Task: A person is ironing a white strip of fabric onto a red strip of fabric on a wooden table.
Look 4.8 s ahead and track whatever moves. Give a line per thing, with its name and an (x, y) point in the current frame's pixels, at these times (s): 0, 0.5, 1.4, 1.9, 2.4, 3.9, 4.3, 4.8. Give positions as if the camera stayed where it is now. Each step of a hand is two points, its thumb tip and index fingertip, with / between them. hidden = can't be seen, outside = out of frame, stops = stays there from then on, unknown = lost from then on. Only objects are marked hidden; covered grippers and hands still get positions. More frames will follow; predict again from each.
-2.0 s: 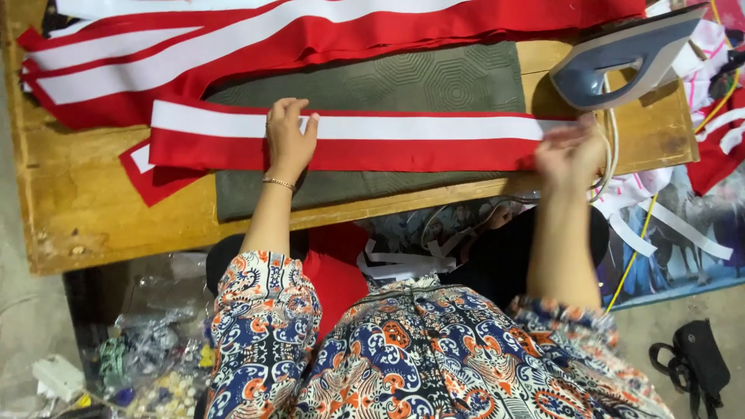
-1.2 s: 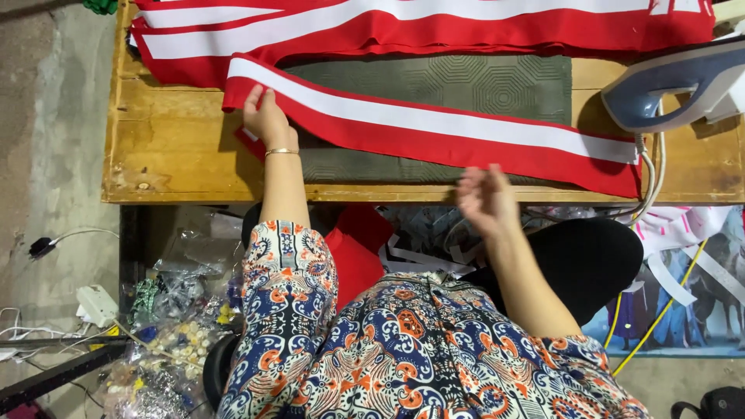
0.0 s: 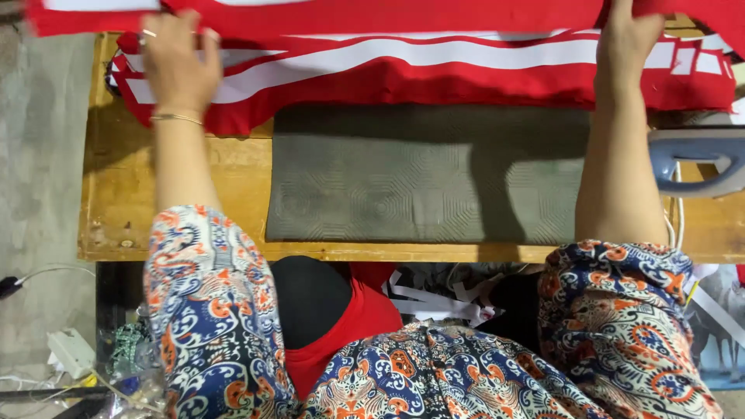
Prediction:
red fabric strip with white stripe: (384, 15) (402, 44) hidden hidden hidden (394, 34) stops
plain red fabric strip: (355, 320) (355, 320) (315, 253) (328, 256) (321, 224) (432, 106) (341, 122) (332, 137)
left hand: (207, 29)/(198, 16) (285, 86)/(253, 37) (326, 200)/(329, 199) (339, 229)/(332, 218) (308, 184)/(302, 184) (246, 169)/(250, 171) (110, 99)/(106, 97) (301, 123)/(281, 106)
right hand: outside (522, 87)/(537, 85) (341, 220)/(336, 199) (351, 214)/(352, 210) (376, 193)/(375, 184) (625, 32)/(623, 27) (527, 120)/(533, 124) (525, 139)/(533, 126)

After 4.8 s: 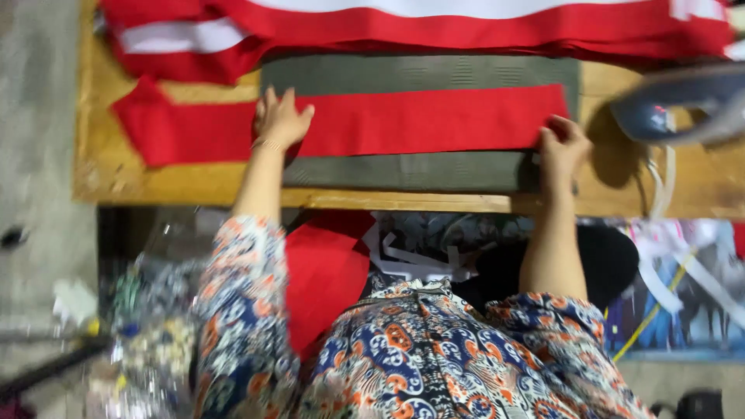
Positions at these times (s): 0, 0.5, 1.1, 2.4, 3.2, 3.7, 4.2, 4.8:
plain red fabric strip: (343, 123) (313, 108) (290, 82) (325, 37) stops
white fabric strip: hidden hidden hidden outside outside outside outside (451, 13)
white fabric strip: hidden hidden hidden hidden outside outside outside (463, 3)
left hand: (312, 109)/(291, 90) (141, 123)/(105, 128) (91, 42)/(66, 47) outside outside outside (458, 4)/(452, 0) (454, 17)/(458, 16)
right hand: (543, 129)/(552, 116) (543, 118)/(545, 108) (553, 131)/(555, 121) (510, 99)/(517, 90) (504, 100)/(513, 90) (502, 102)/(512, 92) (498, 78)/(505, 70) (456, 13)/(459, 19)

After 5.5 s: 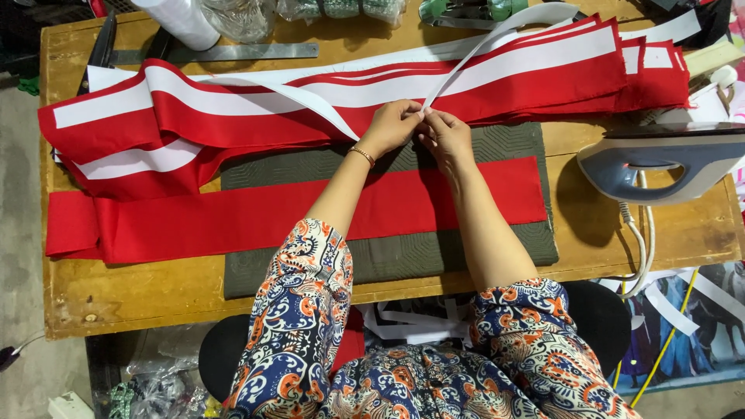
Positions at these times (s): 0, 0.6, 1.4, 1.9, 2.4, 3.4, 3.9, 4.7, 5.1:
white fabric strip: (419, 113) (398, 118) (339, 109) (271, 25) (231, 116) (255, 124) (262, 132) (265, 126) (250, 128)
white fabric strip: (428, 102) (409, 44) (289, 23) stops
left hand: (425, 115)/(424, 109) (376, 68)/(387, 63) (431, 122)/(432, 108) unknown
right hand: (424, 108)/(426, 111) (435, 105)/(433, 107) (442, 27)/(439, 16) (451, 94)/(456, 102) (491, 105)/(496, 116) (460, 123)/(470, 121) (511, 111)/(524, 112) (514, 114)/(516, 110) (513, 112)/(516, 108)

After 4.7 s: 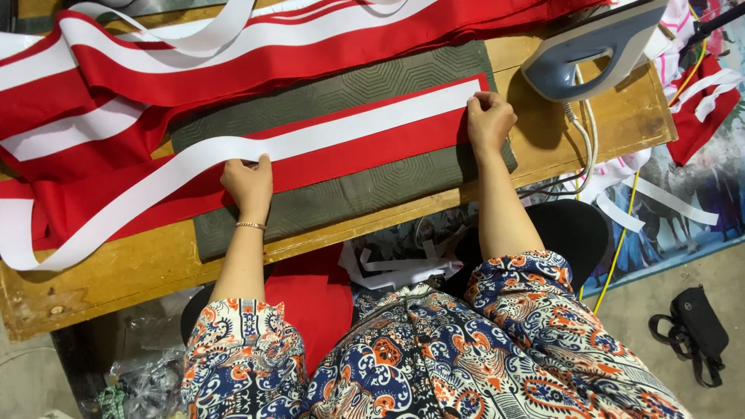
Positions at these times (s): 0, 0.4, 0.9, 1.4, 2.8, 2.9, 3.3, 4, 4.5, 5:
white fabric strip: (215, 149) (202, 152) (203, 147) (207, 148) (196, 145) (197, 147) (200, 143) (185, 149) stops
blue and white iron: (591, 56) (591, 56) (591, 56) (591, 56) (591, 56) (591, 56) (591, 56) (563, 46) (454, 86) (416, 103)
left hand: (261, 160)/(254, 164) (250, 160)/(247, 168) (249, 152)/(247, 164) (254, 157)/(253, 171) (233, 153)/(213, 161) (231, 154)/(219, 160) (397, 127)/(389, 103) (424, 141)/(413, 109) (417, 134)/(396, 103) (293, 141)/(258, 131)
right hand: (475, 100)/(476, 95) (473, 97)/(475, 93) (476, 97)/(478, 93) (473, 101)/(475, 96) (454, 107)/(458, 103) (453, 107)/(457, 101) (447, 106)/(452, 99) (546, 74)/(584, 72) (443, 70)/(473, 55) (402, 102)/(432, 67)

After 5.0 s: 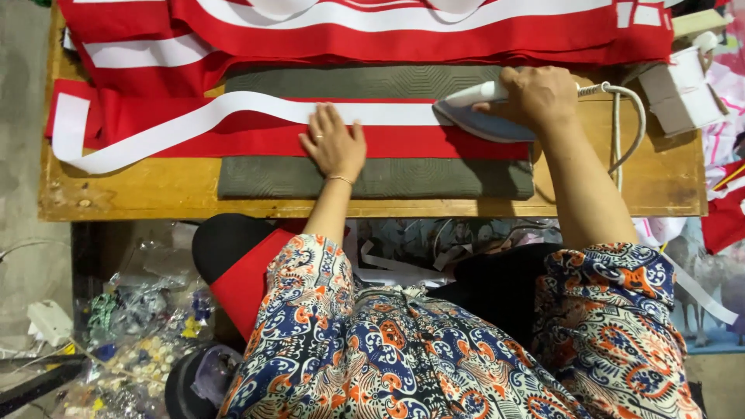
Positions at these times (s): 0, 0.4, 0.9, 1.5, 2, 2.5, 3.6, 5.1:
blue and white iron: (495, 112) (429, 109) (539, 116) (532, 95) (489, 105) (479, 108) (452, 109) (535, 98)
left hand: (358, 122)/(329, 104) (320, 116)/(288, 105) (322, 115)/(297, 104) (322, 113)/(299, 102) (328, 113)/(300, 103) stops
right hand: (473, 112)/(511, 87) (397, 104)/(442, 95) (521, 79)/(556, 97) (506, 60)/(538, 88) (459, 85)/(495, 94) (440, 92)/(469, 83) (412, 106)/(443, 97) (505, 99)/(546, 79)

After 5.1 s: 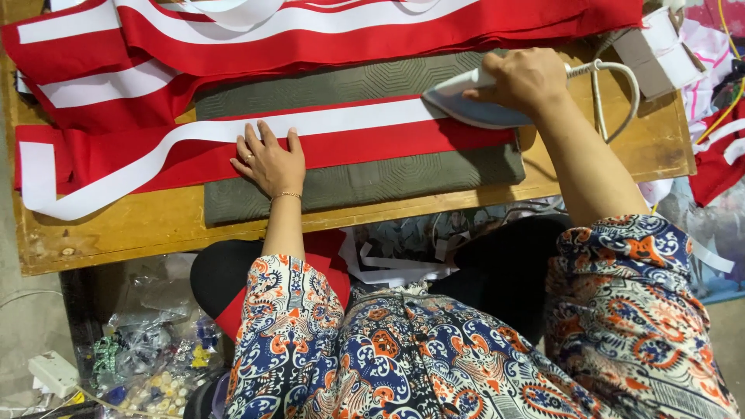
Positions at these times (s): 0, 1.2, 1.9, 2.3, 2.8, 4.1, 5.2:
blue and white iron: (487, 98) (494, 98) (394, 113) (499, 93) (389, 108) (426, 108) (431, 110)
left hand: (292, 130)/(261, 123) (291, 129)/(261, 123) (283, 129)/(258, 121) (281, 130)/(256, 123) (281, 130)/(257, 122) (279, 131)/(257, 124) (272, 135)/(255, 123)
right hand: (464, 95)/(502, 69) (470, 98)/(507, 73) (361, 112)/(385, 89) (478, 90)/(514, 67) (359, 110)/(383, 85) (395, 114)/(423, 86) (402, 114)/(435, 89)

